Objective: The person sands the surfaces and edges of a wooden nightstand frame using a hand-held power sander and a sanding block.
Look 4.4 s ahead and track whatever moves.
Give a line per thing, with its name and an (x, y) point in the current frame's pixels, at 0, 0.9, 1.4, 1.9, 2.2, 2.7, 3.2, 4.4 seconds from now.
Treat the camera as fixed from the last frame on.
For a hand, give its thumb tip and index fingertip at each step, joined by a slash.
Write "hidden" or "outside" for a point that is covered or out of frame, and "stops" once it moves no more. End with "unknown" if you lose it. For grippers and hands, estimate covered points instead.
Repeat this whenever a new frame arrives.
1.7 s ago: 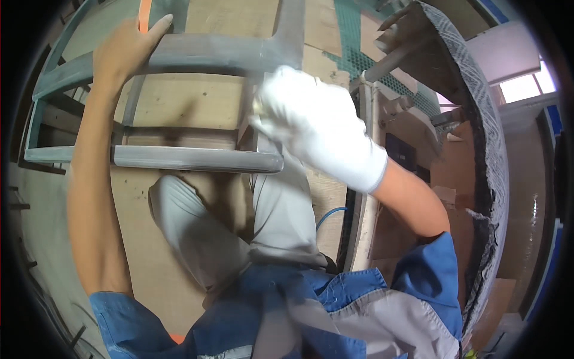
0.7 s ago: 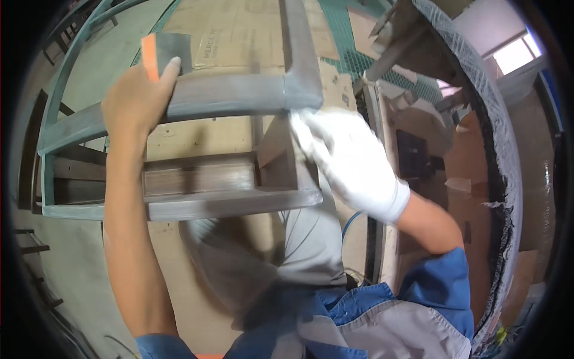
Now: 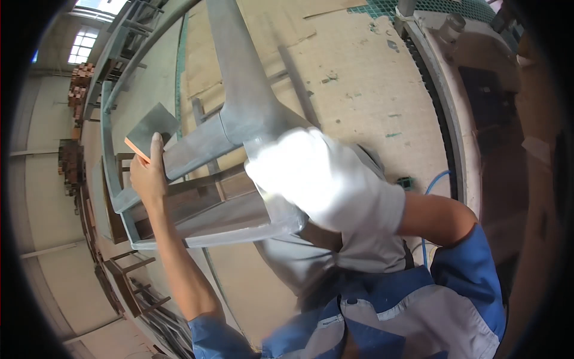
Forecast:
orange and gray sanding block: (151, 131) (125, 168) (120, 162) (125, 158) (117, 163) (120, 156) (116, 156) (123, 119)
left hand: (155, 134)/(156, 145) (125, 175)/(131, 181) (119, 176)/(124, 180) (126, 168)/(126, 155) (121, 166)/(125, 168) (120, 165)/(121, 168) (118, 163)/(122, 160) (127, 130)/(130, 122)
right hand: (279, 193)/(265, 177) (192, 178)/(194, 154) (152, 180)/(151, 172) (145, 171)/(147, 162) (144, 162)/(152, 150) (150, 158)/(157, 148) (131, 179)/(137, 173) (130, 201)/(116, 189)

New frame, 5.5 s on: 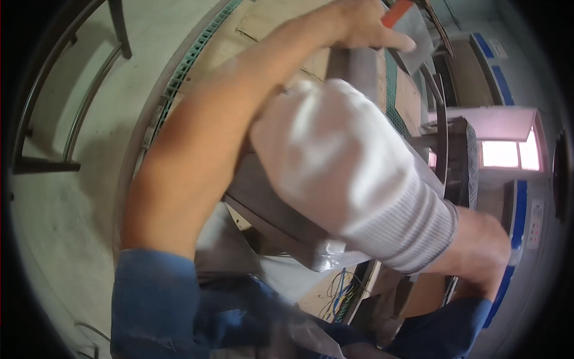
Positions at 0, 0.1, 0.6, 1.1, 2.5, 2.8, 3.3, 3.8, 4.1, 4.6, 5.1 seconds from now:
orange and gray sanding block: (408, 34) (421, 45) (404, 34) (401, 42) (390, 36) (394, 35) (397, 40) (394, 34) (388, 33) (399, 40) (394, 32)
thin yellow and gray sanding pad: hidden hidden (383, 147) (355, 119) (399, 174) (330, 78) (423, 151) (437, 164) (409, 182) (341, 211) (370, 199)
left hand: (413, 56)/(376, 42) (395, 45)/(361, 41) (406, 54)/(363, 44) (399, 46)/(362, 46) (394, 49)/(355, 44) (400, 52)/(354, 46) (397, 57)/(350, 45) (388, 41)/(344, 32) (391, 45)/(346, 39) (400, 58)/(351, 44) (401, 53)/(357, 38)
right hand: (336, 148)/(332, 129) (326, 143)/(322, 126) (352, 153)/(372, 136) (331, 142)/(363, 133) (371, 183)/(397, 174) (333, 110)/(353, 95) (413, 149)/(420, 155) (430, 161)/(433, 165) (399, 184)/(410, 168) (352, 216)/(346, 189) (383, 204)/(374, 176)

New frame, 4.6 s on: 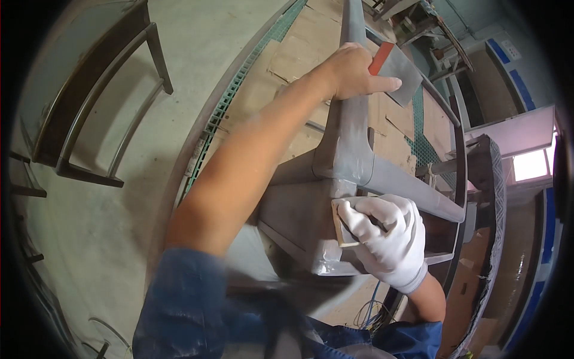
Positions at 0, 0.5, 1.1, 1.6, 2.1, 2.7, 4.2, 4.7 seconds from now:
orange and gray sanding block: (395, 72) (391, 65) (398, 69) (391, 74) (381, 69) (387, 71) (403, 76) (398, 71)
thin yellow and gray sanding pad: (344, 223) (370, 214) (335, 248) (350, 197) (330, 220) (340, 230) (331, 273) (336, 264)
left hand: (396, 89)/(356, 83) (399, 83)/(363, 76) (398, 79)/(370, 77) (392, 89)/(355, 86) (384, 73)/(352, 81) (390, 82)/(356, 84) (397, 84)/(371, 85) (407, 86)/(385, 81)
right hand: (357, 229)/(345, 204) (385, 220)/(369, 194) (338, 252)/(337, 226) (358, 212)/(360, 191) (339, 242)/(342, 232) (339, 243)/(337, 223) (336, 274)/(327, 254) (339, 265)/(332, 259)

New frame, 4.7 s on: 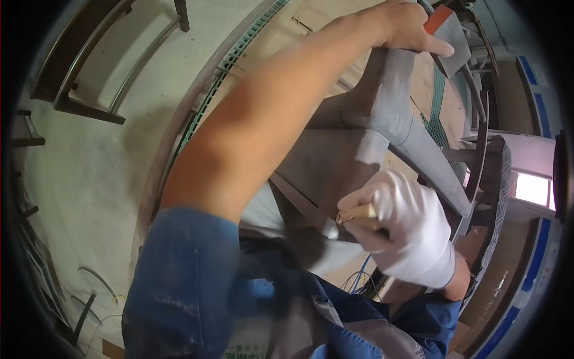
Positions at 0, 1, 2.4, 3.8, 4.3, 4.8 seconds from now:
orange and gray sanding block: (448, 39) (464, 62) (441, 45) (397, 250) (347, 239) (310, 248)
thin yellow and gray sanding pad: (361, 216) (364, 250) (444, 269) (405, 97) (417, 101) (421, 104)
left hand: (455, 54)/(432, 45) (454, 57)/(432, 45) (441, 58)/(406, 45) (409, 88)/(380, 71) (421, 93)/(412, 79) (427, 93)/(425, 86)
right hand: (363, 220)/(359, 209) (361, 239)/(361, 225) (428, 272)/(464, 256) (380, 262)/(412, 233) (334, 272)/(370, 224) (314, 264)/(313, 233)

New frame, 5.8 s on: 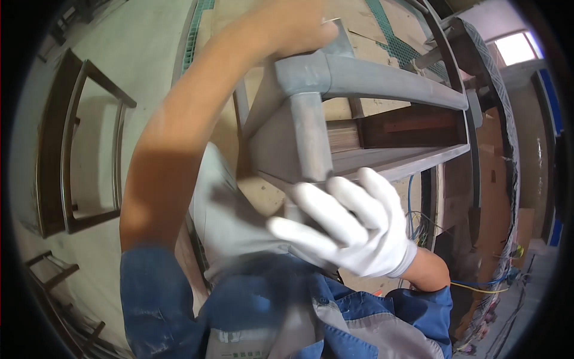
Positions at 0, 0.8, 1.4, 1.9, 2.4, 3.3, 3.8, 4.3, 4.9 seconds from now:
orange and gray sanding block: (305, 220) (388, 177) (408, 158) (432, 146) (445, 157) (448, 155) (457, 153) (459, 146) (460, 154)
thin yellow and gray sanding pad: (337, 38) (307, 46) (300, 48) (298, 47) (411, 76) (389, 83) (390, 84) (393, 84) (349, 79)
left hand: (322, 27)/(324, 22) (305, 31)/(271, 33) (289, 32)/(263, 32) (310, 31)/(269, 36) (420, 102)/(391, 79) (396, 107)/(382, 88) (397, 107)/(387, 89) (400, 109)/(389, 90) (353, 100)/(331, 82)
right hand: (328, 219)/(294, 208) (389, 209)/(390, 167) (414, 170)/(429, 139) (425, 159)/(439, 138) (432, 162)/(453, 155) (452, 151)/(444, 145) (456, 160)/(459, 143) (451, 155)/(459, 140) (450, 160)/(461, 151)

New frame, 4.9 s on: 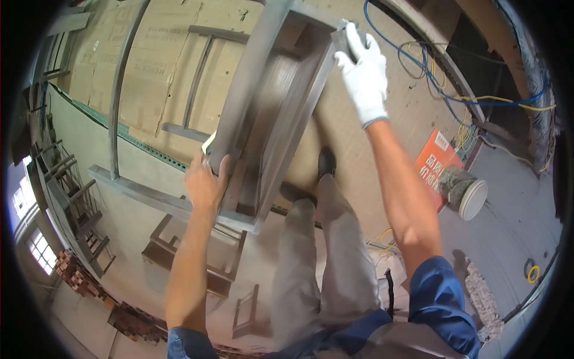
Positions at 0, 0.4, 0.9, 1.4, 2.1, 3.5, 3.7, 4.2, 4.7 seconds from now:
orange and gray sanding block: (345, 43) (282, 194) (271, 261) (179, 180) (193, 171) (198, 168) (200, 168) (203, 180) (199, 180)
thin yellow and gray sanding pad: (210, 144) (198, 152) (278, 235) (335, 21) (277, 153) (257, 213) (264, 197) (262, 230) hidden
left hand: (225, 157)/(210, 160) (212, 180)/(195, 176) (269, 267)/(267, 245) (185, 179)/(176, 181) (190, 170)/(187, 173) (202, 180)/(193, 170) (200, 179)/(194, 166) (202, 188)/(194, 176) (207, 186)/(199, 174)
right hand: (337, 66)/(343, 38) (279, 208)/(282, 180) (299, 238)/(292, 207) (342, 32)/(335, 11) (284, 177)/(269, 160) (280, 228)/(261, 229) (288, 208)/(261, 207) (268, 237)/(244, 231) (246, 228)/(243, 224)

